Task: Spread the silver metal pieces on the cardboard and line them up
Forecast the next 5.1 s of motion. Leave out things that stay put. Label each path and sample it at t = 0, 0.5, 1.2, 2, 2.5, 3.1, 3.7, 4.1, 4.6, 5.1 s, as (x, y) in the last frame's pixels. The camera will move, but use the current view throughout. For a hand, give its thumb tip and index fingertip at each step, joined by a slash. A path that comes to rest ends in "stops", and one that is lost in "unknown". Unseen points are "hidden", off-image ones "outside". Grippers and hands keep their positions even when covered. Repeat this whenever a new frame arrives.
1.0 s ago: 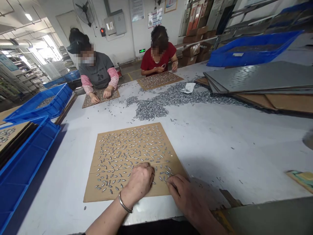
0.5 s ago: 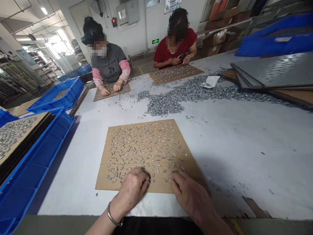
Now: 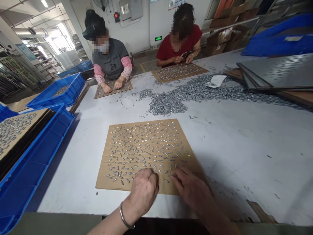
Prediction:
left hand: (154, 179)/(156, 184) (128, 170)/(132, 171) (138, 187)/(141, 191) (95, 183)/(99, 184) (105, 170)/(108, 172) (116, 155)/(119, 158) (116, 157)/(118, 160) (120, 156)/(122, 157) (133, 157)/(134, 158) (132, 161)/(135, 161)
right hand: (173, 173)/(173, 179) (174, 189)/(170, 190) (151, 188)/(148, 191) (133, 184)/(128, 191) (132, 188)/(129, 194) (164, 181)/(161, 185) (170, 160)/(170, 166) (186, 156)/(185, 162) (189, 170)/(189, 178) (190, 161)/(189, 166)

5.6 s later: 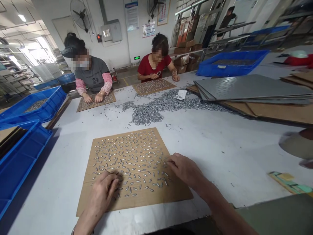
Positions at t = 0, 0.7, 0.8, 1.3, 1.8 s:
left hand: (117, 180)/(119, 180) (118, 180)/(119, 181) (117, 181)/(119, 181) (111, 182)/(113, 181) (106, 186)/(109, 186)
right hand: (170, 162)/(170, 169) (172, 179)/(172, 185) (170, 180)/(171, 187) (169, 181)/(168, 188) (167, 182)/(168, 189)

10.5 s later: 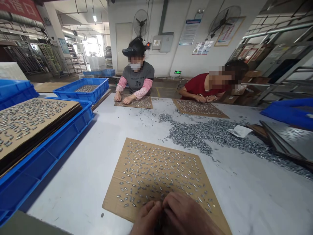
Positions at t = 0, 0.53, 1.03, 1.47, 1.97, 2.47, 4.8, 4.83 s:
handful of small silver metal pieces: (160, 224) (154, 220) hidden hidden hidden hidden (142, 211) (142, 211)
left hand: (161, 202)/(159, 213) (152, 199)/(155, 205) (152, 202)/(153, 210) (149, 196)/(151, 204) (152, 199)/(153, 207) unknown
right hand: (166, 207)/(167, 216) (158, 198)/(159, 203) (155, 158)/(155, 161) (158, 156)/(158, 158) (159, 161)/(158, 164) (156, 159)/(155, 163) (145, 157)/(146, 161) (145, 157)/(146, 161)

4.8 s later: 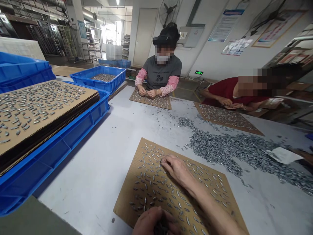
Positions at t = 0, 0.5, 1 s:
right hand: (162, 162)/(163, 167) (164, 169)/(163, 174) (166, 164)/(166, 169)

